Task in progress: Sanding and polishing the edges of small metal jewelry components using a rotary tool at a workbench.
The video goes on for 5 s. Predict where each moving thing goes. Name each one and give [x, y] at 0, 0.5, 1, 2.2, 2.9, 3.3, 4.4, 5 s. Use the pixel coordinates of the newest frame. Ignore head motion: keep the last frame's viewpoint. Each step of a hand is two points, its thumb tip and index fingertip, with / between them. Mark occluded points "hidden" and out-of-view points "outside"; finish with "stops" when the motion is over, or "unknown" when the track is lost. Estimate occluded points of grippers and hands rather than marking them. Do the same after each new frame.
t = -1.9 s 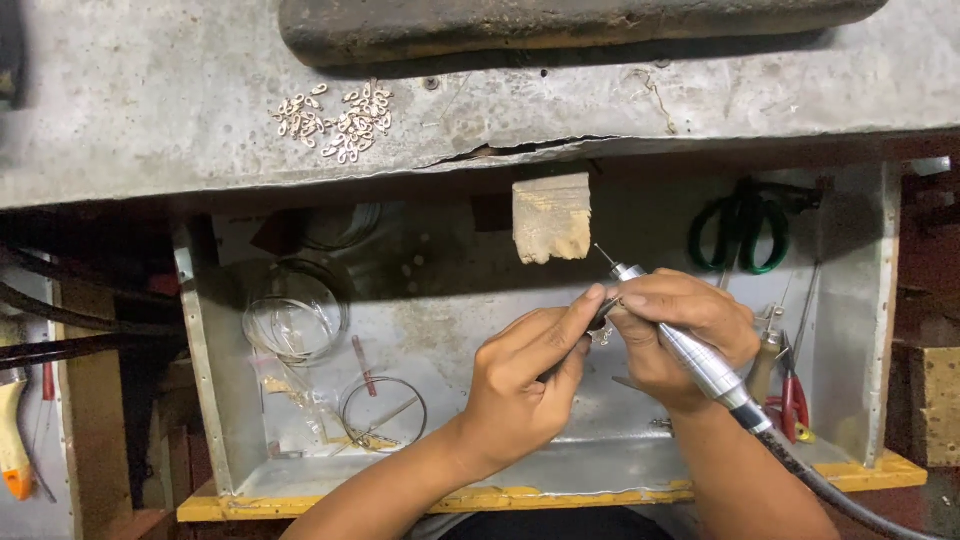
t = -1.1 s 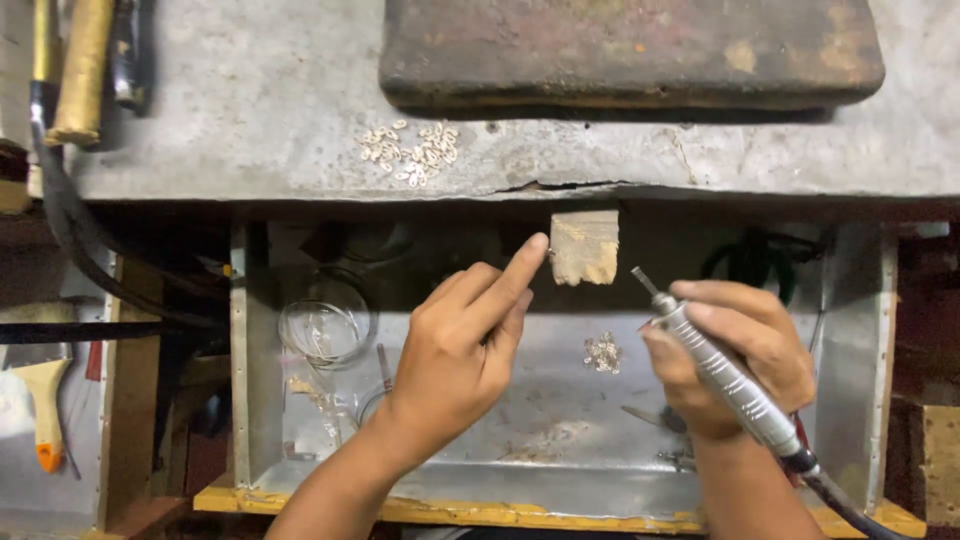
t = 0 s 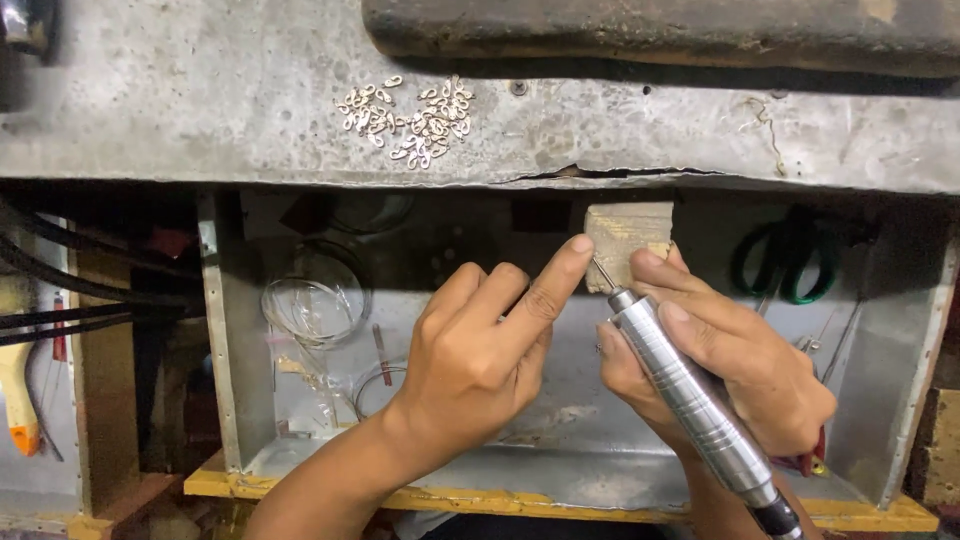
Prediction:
silver rotary tool handpiece: [691, 395] [693, 400] [695, 403] [748, 412] [812, 404] [816, 393] [691, 407] [743, 393]
small dark-jawed pliers: hidden hidden hidden hidden [534, 326] [620, 285] [560, 329] [623, 373]
tiny silver jewelry link: [591, 256] [591, 258] [593, 260] [557, 240] hidden hidden hidden hidden
tiny silver jewelry link: hidden hidden hidden hidden hidden hidden [617, 339] [673, 327]
left hand: [531, 293]/[579, 246] [531, 293]/[579, 246] [527, 293]/[580, 249] [506, 295]/[535, 232] [548, 382]/[579, 347] [597, 323]/[602, 328] [611, 331]/[614, 337] [609, 367]/[661, 326]
right hand: [593, 324]/[660, 319] [594, 328]/[660, 324] [596, 329]/[658, 322] [646, 360]/[714, 338] [737, 349]/[790, 342] [743, 340]/[788, 328] [609, 349]/[626, 345] [675, 327]/[684, 332]

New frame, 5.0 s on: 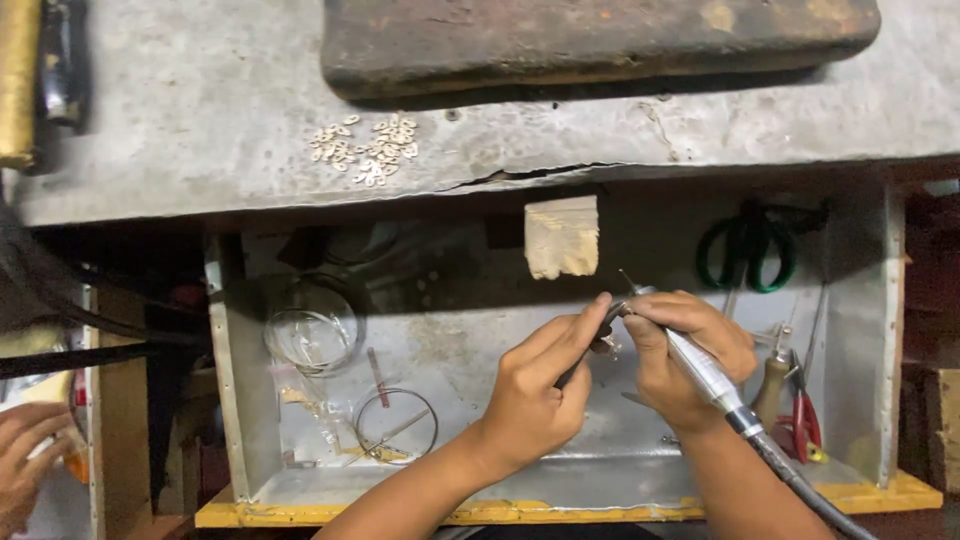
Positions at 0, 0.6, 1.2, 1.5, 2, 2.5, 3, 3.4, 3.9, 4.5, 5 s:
silver rotary tool handpiece: [696, 361] [704, 364] [717, 387] [654, 365] [636, 357] [635, 357] [638, 359] [636, 359] [636, 357] [652, 371] [766, 374]
small dark-jawed pliers: [582, 353] [600, 344] hidden hidden hidden hidden hidden hidden hidden [373, 264] [483, 339]
tiny silver jewelry link: [624, 307] [632, 314] [532, 252] [537, 255] [540, 256] [540, 255] [541, 257] [541, 257] [540, 257] hidden hidden
left hand: [573, 352]/[606, 302] [574, 353]/[616, 312] [505, 296]/[518, 244] [504, 293]/[525, 246] [495, 285]/[521, 248] [497, 282]/[525, 248] [497, 284]/[524, 250] [492, 286]/[524, 250] [491, 285]/[525, 251] [388, 254]/[360, 172] [522, 364]/[524, 346]
right hand: [629, 309]/[638, 313] [627, 310]/[638, 314] [629, 322]/[676, 323] [563, 325]/[613, 296] [553, 318]/[603, 296] [552, 309]/[599, 293] [564, 309]/[605, 299] [551, 303]/[598, 293] [552, 311]/[598, 300] [563, 327]/[618, 309] [685, 335]/[732, 310]

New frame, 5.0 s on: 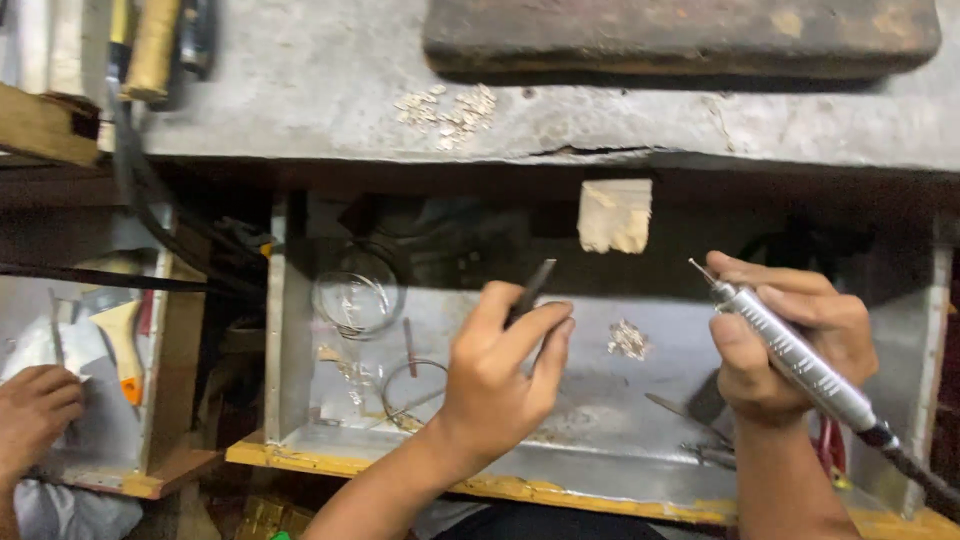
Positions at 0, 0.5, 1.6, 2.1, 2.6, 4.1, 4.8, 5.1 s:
silver rotary tool handpiece: [797, 357] [769, 344] [655, 358] [691, 341] [682, 346] [672, 336] [675, 353] [674, 350]
small dark-jawed pliers: [528, 297] [602, 318] [542, 295] [575, 321] [582, 338] hidden hidden hidden
tiny silver jewelry link: hidden hidden [590, 316] [628, 291] [625, 297] [589, 228] stops
left hand: [562, 323]/[566, 308] [577, 346]/[583, 350] [584, 314]/[586, 320] [578, 332]/[593, 273] [583, 334]/[611, 296] [547, 251]/[576, 216] stops
right hand: [721, 315]/[769, 296] [697, 309]/[743, 296] [587, 316]/[590, 323] [630, 294]/[638, 297] [626, 299]/[632, 302] [610, 311]/[648, 259] [632, 334]/[650, 277] [629, 337]/[640, 273]

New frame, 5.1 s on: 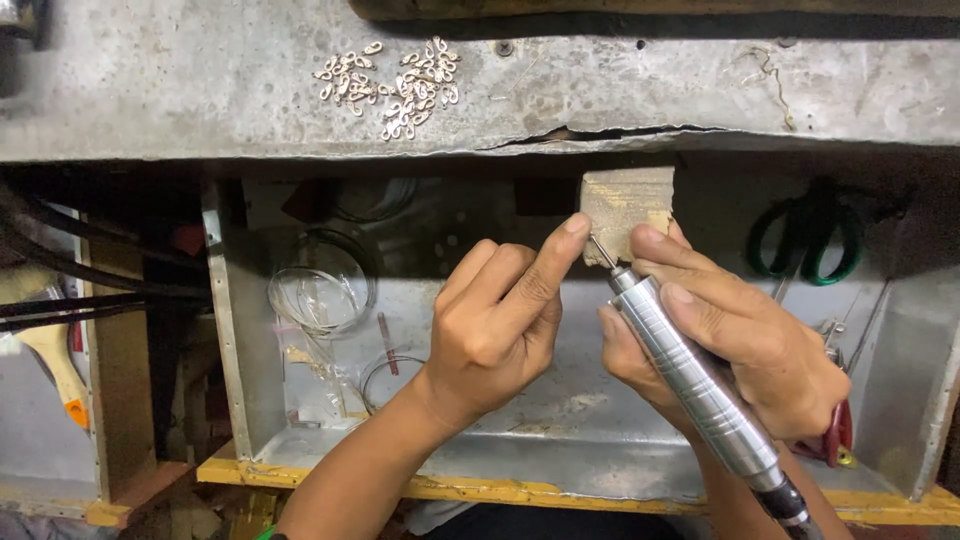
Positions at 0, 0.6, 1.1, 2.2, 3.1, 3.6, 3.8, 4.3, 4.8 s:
silver rotary tool handpiece: [696, 375] [694, 371] [717, 373] [815, 370] [672, 381] [729, 369] [730, 369] [738, 374] [746, 359]
small dark-jawed pliers: hidden hidden [419, 241] [617, 288] [544, 307] [591, 353] [606, 348] [588, 365] [625, 345]
tiny silver jewelry link: hidden hidden hidden hidden [597, 320] [644, 307] [644, 312] [647, 322] [649, 331]
left hand: [541, 262]/[574, 230] [538, 261]/[579, 230] [439, 227]/[400, 128] [610, 313]/[603, 322] [591, 321]/[595, 324] [586, 352]/[611, 299] [587, 350]/[625, 315] [608, 367]/[638, 319] [595, 342]/[648, 322]
right hand: [638, 347]/[658, 287] [660, 321]/[647, 289] [613, 307]/[691, 287] [721, 320]/[782, 309] [590, 332]/[601, 327] [654, 311]/[663, 317] [650, 317]/[661, 316] [650, 336]/[650, 312] [653, 331]/[663, 326]

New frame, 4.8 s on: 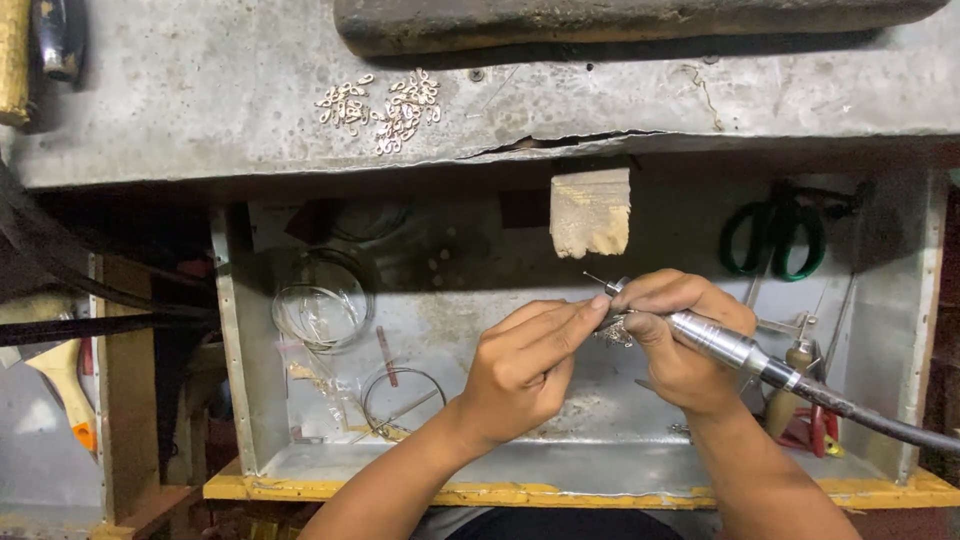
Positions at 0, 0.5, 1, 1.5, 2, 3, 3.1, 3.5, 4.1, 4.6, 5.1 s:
silver rotary tool handpiece: [705, 333] [694, 336] [732, 370] [672, 340] [672, 337] [672, 336] [670, 339] [668, 346] stops
tiny silver jewelry link: [618, 314] [618, 312] [565, 228] stops
left hand: [570, 326]/[612, 301] [570, 335]/[609, 306] [529, 269]/[553, 218] [514, 268]/[558, 212] [512, 267]/[558, 211] [515, 260]/[558, 216] [517, 259]/[558, 216] [520, 262]/[556, 219] [524, 263]/[556, 219] stops
right hand: [622, 313]/[632, 311] [608, 319]/[623, 314] [625, 305]/[685, 304] [578, 297]/[637, 269] [578, 287]/[637, 272] [584, 298]/[641, 268] [589, 298]/[640, 259] [590, 313]/[639, 272] [595, 307]/[646, 266] [619, 329]/[642, 270] [606, 337]/[640, 272]

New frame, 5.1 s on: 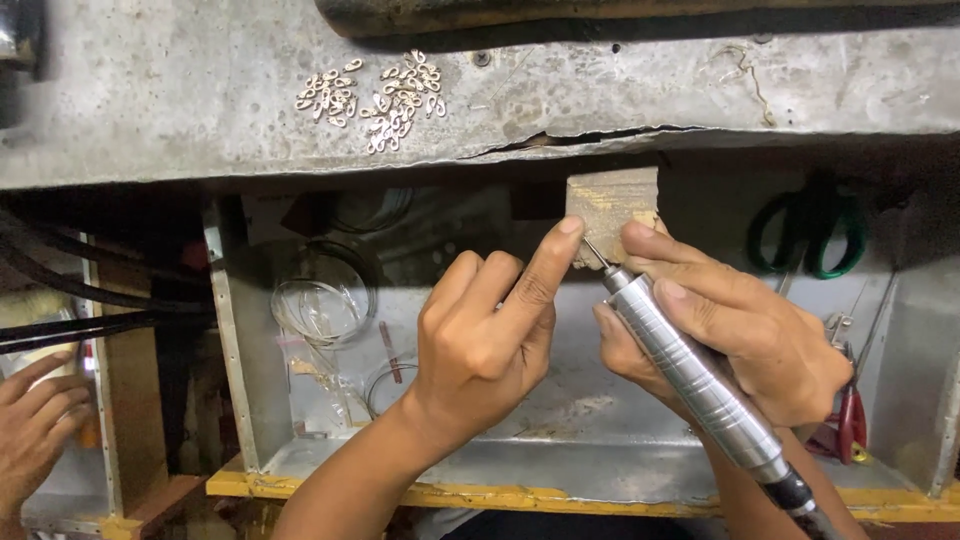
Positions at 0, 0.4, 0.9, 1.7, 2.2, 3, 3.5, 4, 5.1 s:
silver rotary tool handpiece: [696, 372] [697, 371] [700, 369] [729, 376] [833, 409] [798, 372] [759, 365] [659, 383] [717, 358]
small dark-jawed pliers: hidden hidden hidden [406, 250] [526, 283] [610, 306] [612, 305] [525, 303] [592, 342]
tiny silver jewelry link: hidden hidden hidden hidden hidden hidden hidden [580, 322] [637, 301]
left hand: [538, 274]/[567, 226] [531, 272]/[569, 228] [526, 271]/[571, 228] [435, 236]/[398, 129] [426, 390]/[525, 313] [617, 330]/[603, 329] [580, 340]/[592, 339] [576, 326]/[580, 292] [584, 342]/[620, 304]
right hand: [621, 348]/[664, 289] [617, 343]/[673, 294] [608, 328]/[670, 292] [605, 321]/[685, 303] [735, 347]/[798, 332] [704, 322]/[760, 306] [673, 314]/[726, 307] [577, 339]/[589, 332] [632, 312]/[650, 312]

